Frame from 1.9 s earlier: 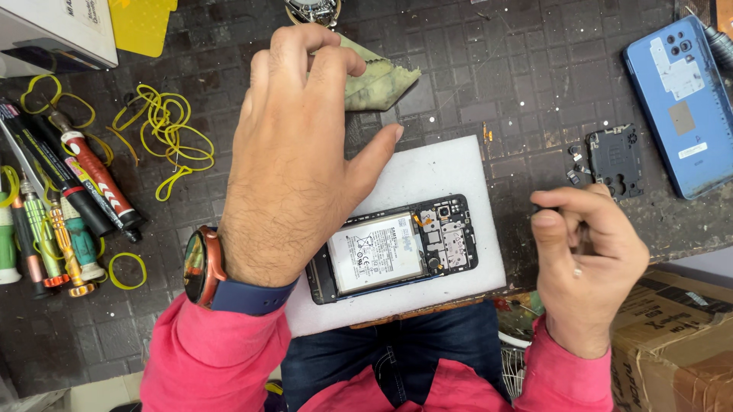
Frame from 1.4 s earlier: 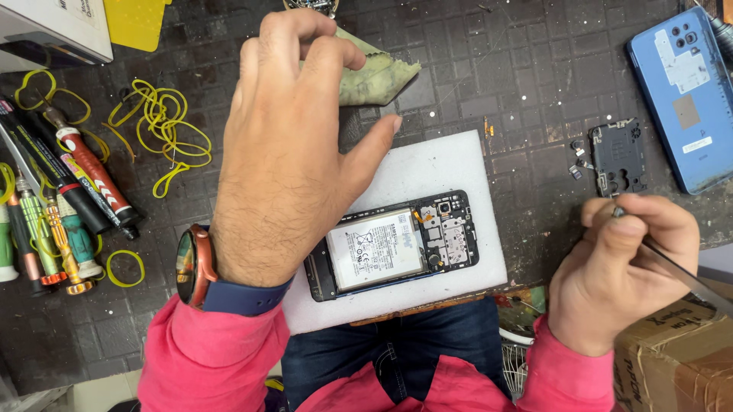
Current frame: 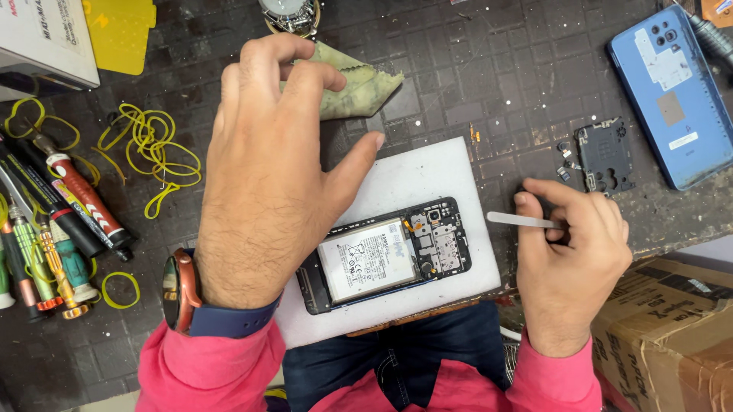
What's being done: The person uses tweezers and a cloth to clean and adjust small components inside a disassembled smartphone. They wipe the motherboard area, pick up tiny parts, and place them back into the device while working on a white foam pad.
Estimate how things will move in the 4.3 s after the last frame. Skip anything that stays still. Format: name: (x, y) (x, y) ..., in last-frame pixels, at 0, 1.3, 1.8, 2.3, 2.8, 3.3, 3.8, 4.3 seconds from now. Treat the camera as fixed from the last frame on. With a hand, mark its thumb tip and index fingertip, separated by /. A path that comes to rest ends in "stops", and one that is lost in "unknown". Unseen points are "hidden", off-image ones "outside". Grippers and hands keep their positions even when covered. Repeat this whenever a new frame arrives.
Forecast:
metal tweezers: (531, 222) (618, 274) (479, 146) (595, 77) (586, 152) (595, 170) (560, 12) (555, 126)
green cleaning cloth: (355, 87) (355, 87) (355, 87) (477, 70) (446, 127) (448, 144) (462, 22) (450, 41)
tiny camera module: hidden (511, 256) (400, 85) (440, 140) (440, 142) (440, 144) (439, 146) (445, 151)
left hand: (370, 144)/(334, 81) (492, 272)/(489, 249) (373, 120)/(369, 98) (420, 162)/(406, 150) (421, 159)/(407, 148) (422, 167)/(406, 153) (429, 162)/(408, 154) (431, 168)/(421, 150)
right hand: (517, 194)/(531, 191) (528, 259)/(514, 249) (439, 133)/(436, 90) (481, 71)/(480, 81) (441, 153)/(457, 124) (442, 164)/(464, 142) (487, 56)/outside (466, 109)/(470, 78)

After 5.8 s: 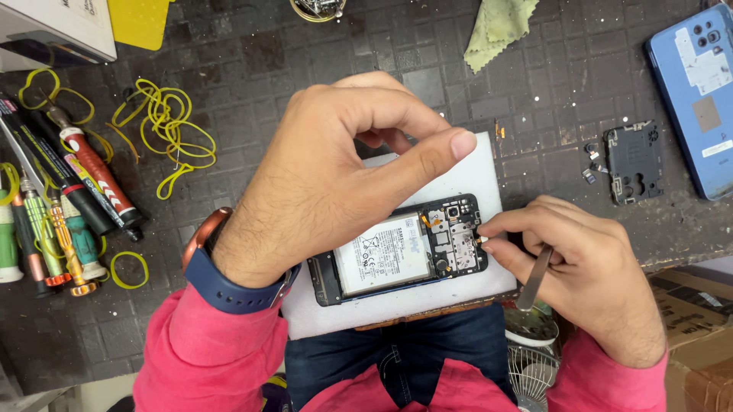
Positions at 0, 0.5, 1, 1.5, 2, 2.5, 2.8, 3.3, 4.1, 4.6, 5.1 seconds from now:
metal tweezers: (538, 272) (530, 247) (533, 271) (516, 293) (497, 279) (500, 269) (499, 272) (519, 267) (564, 222) (701, 201) (611, 157)
tiny camera module: (482, 239) (477, 233) (477, 232) (472, 235) (469, 235) (470, 236) (471, 237) (483, 230) (509, 217) (527, 209) (527, 209)
tiny camera module: (591, 150) (591, 150) (591, 150) (591, 150) (591, 150) (591, 150) (591, 150) (591, 150) (591, 150) (591, 150) (583, 176)
left hand: (463, 151)/(448, 142) (457, 151)/(447, 140) (451, 155)/(442, 144) (457, 147)/(446, 141) (454, 150)/(442, 141) (454, 150)/(441, 140) (451, 150)/(438, 140) (471, 184)/(465, 169) (468, 177)/(460, 164) (464, 167)/(455, 155) (451, 158)/(445, 147)
right hand: (488, 250)/(491, 224) (485, 246)/(487, 221) (495, 249)/(501, 222) (486, 249)/(489, 230) (483, 244)/(484, 230) (482, 242)/(485, 222) (482, 240)/(485, 223) (493, 234)/(502, 218) (548, 213)/(557, 208) (666, 194)/(654, 200) (593, 162)/(609, 147)

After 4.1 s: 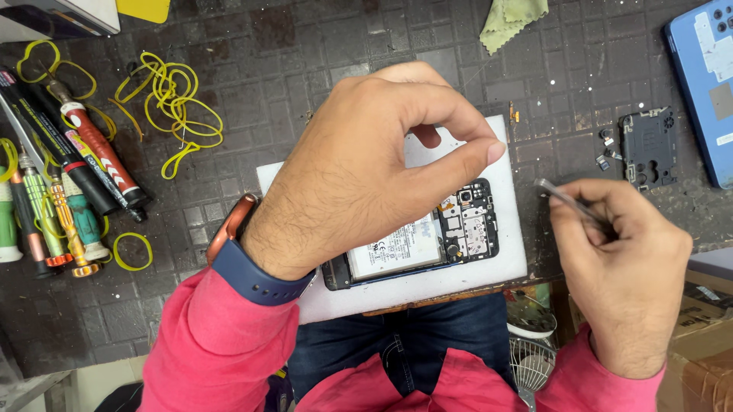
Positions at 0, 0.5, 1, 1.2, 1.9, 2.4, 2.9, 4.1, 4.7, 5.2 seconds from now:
metal tweezers: (578, 207) (721, 186) (629, 141) (629, 136) (660, 214) (626, 218) (659, 263) (613, 298) (579, 318) (594, 205)
tiny camera module: (525, 200) (543, 191) stops
tiny camera module: (606, 136) (606, 136) (600, 161) (597, 172) (588, 212) (575, 228) (534, 206) (542, 243) (540, 260) (556, 225)
left hand: (491, 155)/(482, 141) (487, 144)/(477, 132) (472, 136)/(465, 124) (473, 132)/(467, 119) (531, 204)/(532, 184) (552, 240)/(544, 227) (525, 218)/(513, 210) (521, 251)/(511, 240) (526, 266)/(513, 252) (531, 197)/(522, 184)
right hand: (562, 197)/(571, 193) (684, 179)/(671, 185) (609, 146)/(626, 130) (608, 141)/(619, 138) (600, 214)/(585, 216) (590, 235)/(569, 227) (581, 216)/(594, 215) (538, 251)/(581, 221) (523, 253)/(545, 239) (582, 206)/(607, 192)

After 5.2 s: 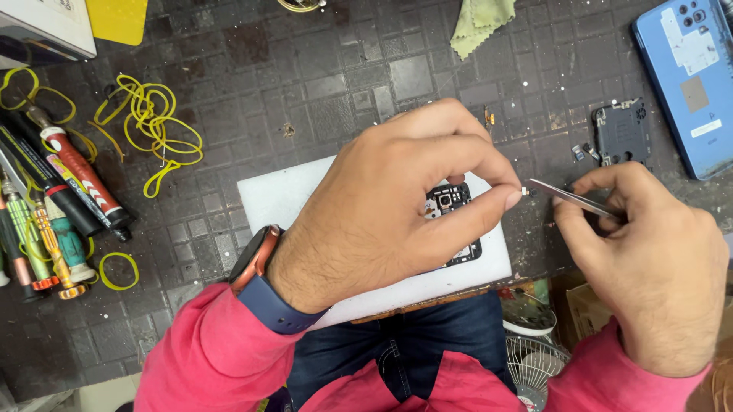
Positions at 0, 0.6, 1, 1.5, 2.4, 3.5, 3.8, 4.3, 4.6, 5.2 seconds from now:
metal tweezers: (581, 203) (622, 150) (681, 146) (647, 219) (627, 275) (589, 276) (551, 250) (525, 231) (528, 232) (515, 233)
tiny camera module: (540, 225) (559, 182) stops
tiny camera module with flex connector: (591, 151) (582, 175) (575, 192) (565, 217) (516, 219) (503, 221) (497, 223) (478, 222) stops
left hand: (507, 203)/(499, 190) (501, 192)/(496, 178) (504, 199)/(498, 185) (531, 246)/(534, 235) (505, 227)/(492, 218) (497, 213)/(477, 206) (491, 205)/(473, 198) (473, 207)/(462, 197) (469, 211)/(461, 196) (465, 204)/(458, 198)
right hand: (569, 203)/(593, 189) (591, 150)/(606, 143) (618, 156)/(635, 151) (584, 214)/(578, 222) (514, 211)/(535, 195) (500, 223)/(527, 211) (493, 228)/(512, 213) (479, 233)/(496, 215) (487, 234)/(504, 211) (487, 222)/(497, 211)

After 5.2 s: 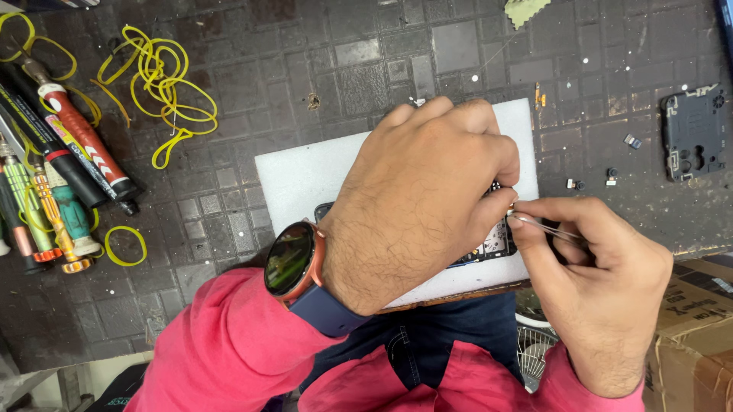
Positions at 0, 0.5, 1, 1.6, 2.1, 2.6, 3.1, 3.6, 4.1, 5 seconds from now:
metal tweezers: (552, 230) (541, 222) (528, 220) (535, 195) (535, 191) (543, 188) (540, 179) (660, 213) (644, 204) (648, 196)
left hand: (502, 196)/(494, 188) (486, 176)/(486, 167) (492, 148)/(478, 139) (489, 154)/(473, 137) (488, 145)/(471, 131) (484, 143)/(471, 126) (486, 148)/(470, 130) (486, 175)/(471, 135) (486, 196)/(469, 152) (484, 213)/(475, 154)
right hand: (521, 216)/(533, 205) (518, 220)/(523, 182) (516, 223)/(506, 196) (520, 213)/(521, 191) (514, 211)/(519, 197) (523, 203)/(523, 191) (514, 209)/(519, 194) (643, 211)/(596, 205) (590, 202)/(592, 198) (579, 191)/(580, 197)

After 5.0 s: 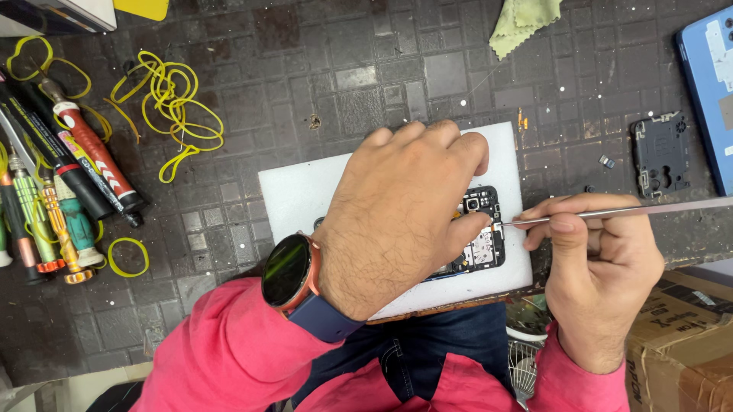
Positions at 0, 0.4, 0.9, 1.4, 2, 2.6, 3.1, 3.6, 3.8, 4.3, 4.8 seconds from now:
metal tweezers: (621, 212) (617, 214) (613, 215) (610, 214) (611, 215) (650, 233) (688, 235) (688, 230) (674, 234) (674, 234) (669, 238)
left hand: (478, 226)/(470, 173) (479, 226)/(472, 174) (478, 228)/(471, 174) (481, 230)/(469, 171) (487, 222)/(471, 175) (474, 178)/(458, 165) (467, 170)/(457, 162) (466, 170)/(457, 164) (468, 167)/(458, 161) stops
right hand: (562, 207)/(563, 213) (562, 207)/(563, 213) (563, 209)/(567, 206) (562, 205)/(566, 205) (563, 205)/(569, 206) (639, 238)/(622, 242) (682, 249)/(673, 237) (673, 227)/(670, 220) (645, 223)/(653, 224) (631, 216)/(646, 218) (624, 219)/(640, 221)

